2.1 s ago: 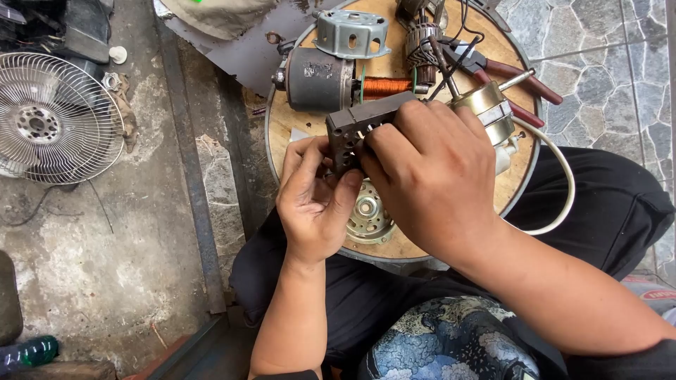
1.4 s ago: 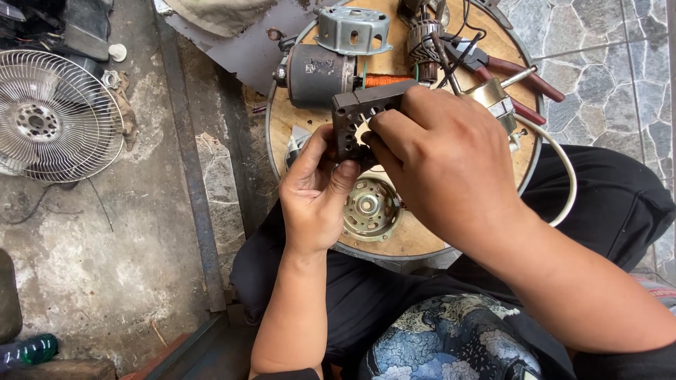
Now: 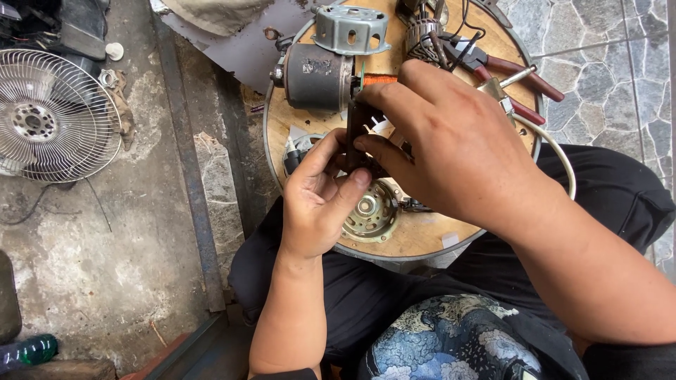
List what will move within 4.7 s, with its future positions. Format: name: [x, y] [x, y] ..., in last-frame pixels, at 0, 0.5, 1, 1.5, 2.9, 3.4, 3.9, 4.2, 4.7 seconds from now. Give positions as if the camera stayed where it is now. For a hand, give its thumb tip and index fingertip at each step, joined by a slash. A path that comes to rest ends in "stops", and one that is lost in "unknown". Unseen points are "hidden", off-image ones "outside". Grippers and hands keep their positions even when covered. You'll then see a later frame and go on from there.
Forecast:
square dark metal stator core: [378, 133] [366, 134] [355, 132] [364, 131] [373, 124] [365, 114] [375, 127] [382, 136] [388, 153]
left hand: [367, 177]/[359, 130] [357, 171]/[340, 136] [341, 170]/[325, 128] [350, 171]/[334, 132] [353, 158]/[335, 122] [346, 157]/[332, 115] [357, 164]/[350, 123] [360, 163]/[357, 125] [374, 183]/[361, 139]
right hand: [372, 142]/[370, 96] [363, 150]/[389, 148] [369, 150]/[379, 144] [360, 138]/[394, 115] [408, 121]/[410, 119] [378, 172]/[374, 153] [380, 128]/[372, 79] [378, 133]/[379, 84] [387, 148]/[387, 112]

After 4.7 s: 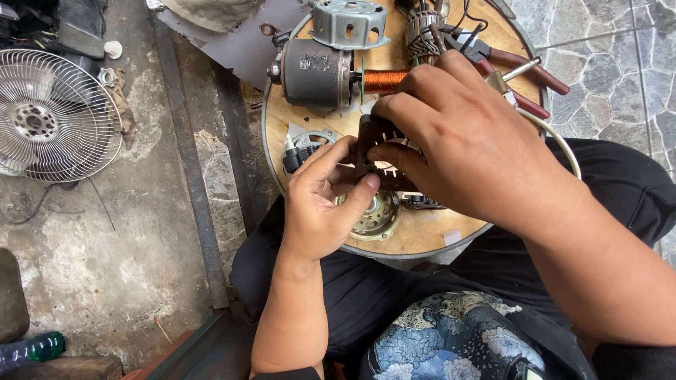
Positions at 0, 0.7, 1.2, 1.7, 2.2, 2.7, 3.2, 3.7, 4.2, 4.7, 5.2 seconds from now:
square dark metal stator core: [387, 153] [360, 124] [367, 126] [358, 125] [359, 126] [373, 130] [359, 115] [355, 110] [363, 130] [358, 137] [341, 120]
left hand: [373, 184]/[359, 139] [353, 163]/[330, 128] [362, 170]/[345, 131] [346, 163]/[329, 126] [354, 166]/[331, 126] [362, 167]/[346, 129] [346, 153]/[327, 115] [346, 155]/[326, 115] [355, 168]/[348, 123] [365, 172]/[347, 132] [339, 162]/[315, 126]
right hand: [385, 149]/[384, 112] [370, 149]/[362, 138] [350, 143]/[356, 135] [366, 155]/[365, 143] [358, 134]/[380, 133] [390, 126]/[385, 4] [387, 141]/[390, 112] [369, 153]/[378, 149] [353, 130]/[356, 114] [363, 148]/[340, 102] [360, 157]/[367, 145]

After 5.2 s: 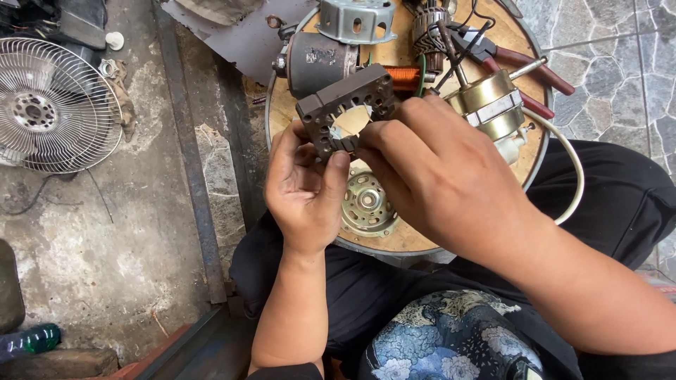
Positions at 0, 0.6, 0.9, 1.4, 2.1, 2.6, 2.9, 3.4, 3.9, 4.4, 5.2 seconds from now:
square dark metal stator core: [348, 115] [365, 128] [382, 129] [382, 129] [368, 115] [370, 113] [371, 112] [370, 110] [375, 125] [382, 128] [378, 136]
left hand: [344, 158]/[320, 121] [355, 169]/[335, 131] [364, 170]/[350, 132] [362, 161]/[347, 122] [353, 156]/[338, 113] [355, 161]/[339, 111] [353, 157]/[340, 110] [350, 157]/[337, 110] [356, 161]/[355, 117] [373, 170]/[362, 127] [377, 170]/[366, 129]
right hand: [367, 152]/[374, 140] [378, 130]/[410, 96] [386, 131]/[419, 15] [398, 135]/[411, 2] [380, 141]/[371, 131] [370, 138]/[366, 129] [380, 154]/[379, 141] [381, 162]/[363, 149] [377, 135]/[363, 76] [387, 139]/[371, 80] [386, 149]/[363, 97]

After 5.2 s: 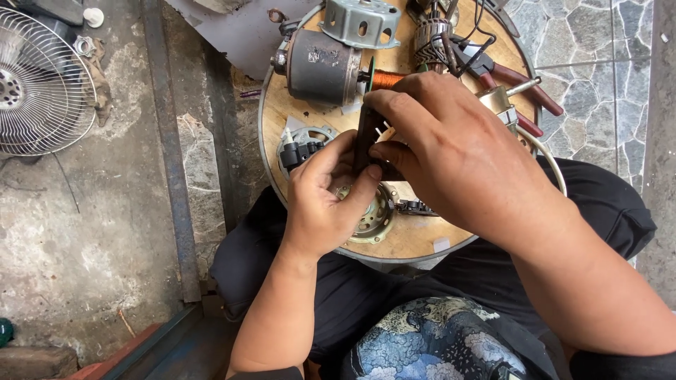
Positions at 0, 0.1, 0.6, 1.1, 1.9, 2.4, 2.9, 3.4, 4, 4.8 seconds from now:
square dark metal stator core: [380, 139] [378, 137] [349, 116] [362, 118] [374, 118] [370, 122] [376, 122] [383, 125] [381, 127] [371, 111]
left hand: [376, 174]/[368, 132] [371, 170]/[359, 129] [340, 154]/[308, 119] [348, 163]/[328, 121] [359, 163]/[334, 123] [351, 165]/[332, 124] [355, 161]/[336, 125] [359, 166]/[342, 125] [360, 166]/[345, 125] [351, 153]/[336, 111]
right hand: [388, 153]/[371, 98] [382, 146]/[372, 91] [375, 176]/[379, 165] [389, 148]/[389, 134] [352, 138]/[370, 135] [365, 141]/[377, 131] [375, 118]/[427, 62] [382, 120]/[423, 14] [378, 123]/[414, 6] [408, 132]/[410, 128]

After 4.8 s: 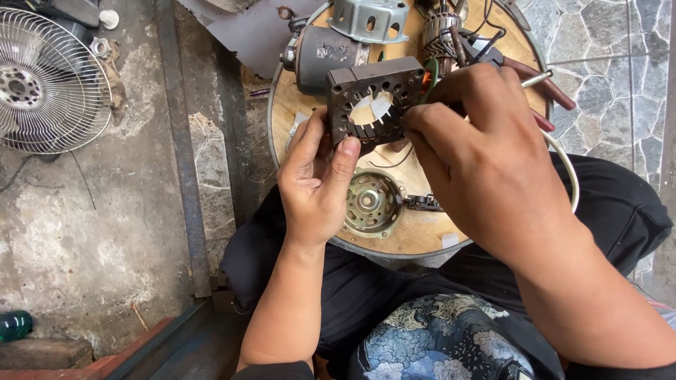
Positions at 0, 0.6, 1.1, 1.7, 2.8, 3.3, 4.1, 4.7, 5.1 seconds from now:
square dark metal stator core: [375, 104] [377, 104] [386, 112] [386, 127] [374, 122] [375, 122] [390, 125] [380, 110] [383, 113]
left hand: [355, 147]/[340, 105] [357, 149]/[342, 105] [371, 159]/[353, 114] [378, 167]/[369, 121] [353, 159]/[338, 121] [355, 160]/[342, 119] [368, 165]/[348, 122] [359, 149]/[343, 109] [363, 150]/[345, 109]
right hand: [412, 125]/[414, 120] [387, 147]/[396, 143] [386, 154]/[382, 143] [385, 128]/[383, 77] [383, 131]/[391, 121] [376, 120]/[417, 108] [392, 121]/outside [402, 137]/[468, 37] [403, 116]/[404, 110]

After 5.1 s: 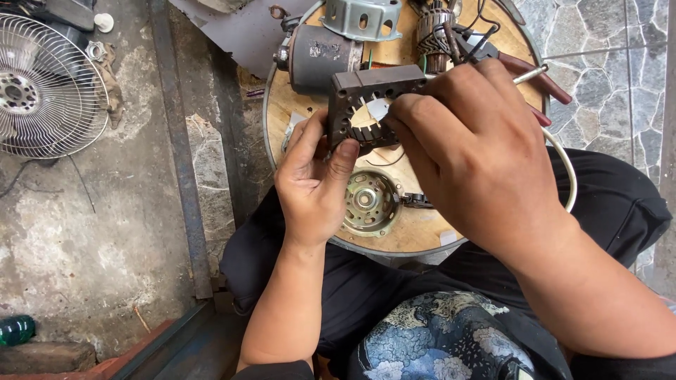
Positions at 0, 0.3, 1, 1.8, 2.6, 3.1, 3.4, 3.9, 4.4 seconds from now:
square dark metal stator core: [376, 110] [372, 102] [388, 120] [374, 119] [382, 121] [392, 128] [394, 125] [379, 112] [380, 111]
left hand: [357, 148]/[339, 107] [351, 148]/[336, 103] [367, 160]/[365, 118] [354, 157]/[340, 115] [358, 163]/[346, 119] [362, 167]/[348, 121] [366, 163]/[351, 124] [360, 150]/[342, 109] [360, 152]/[342, 105]
right hand: [395, 113]/[395, 106] [386, 151]/[384, 138] [381, 127]/[382, 58] [380, 141]/[392, 131] [385, 117]/[474, 30] [390, 130]/outside [391, 121]/outside [423, 128]/[432, 87] [390, 144]/[388, 138]

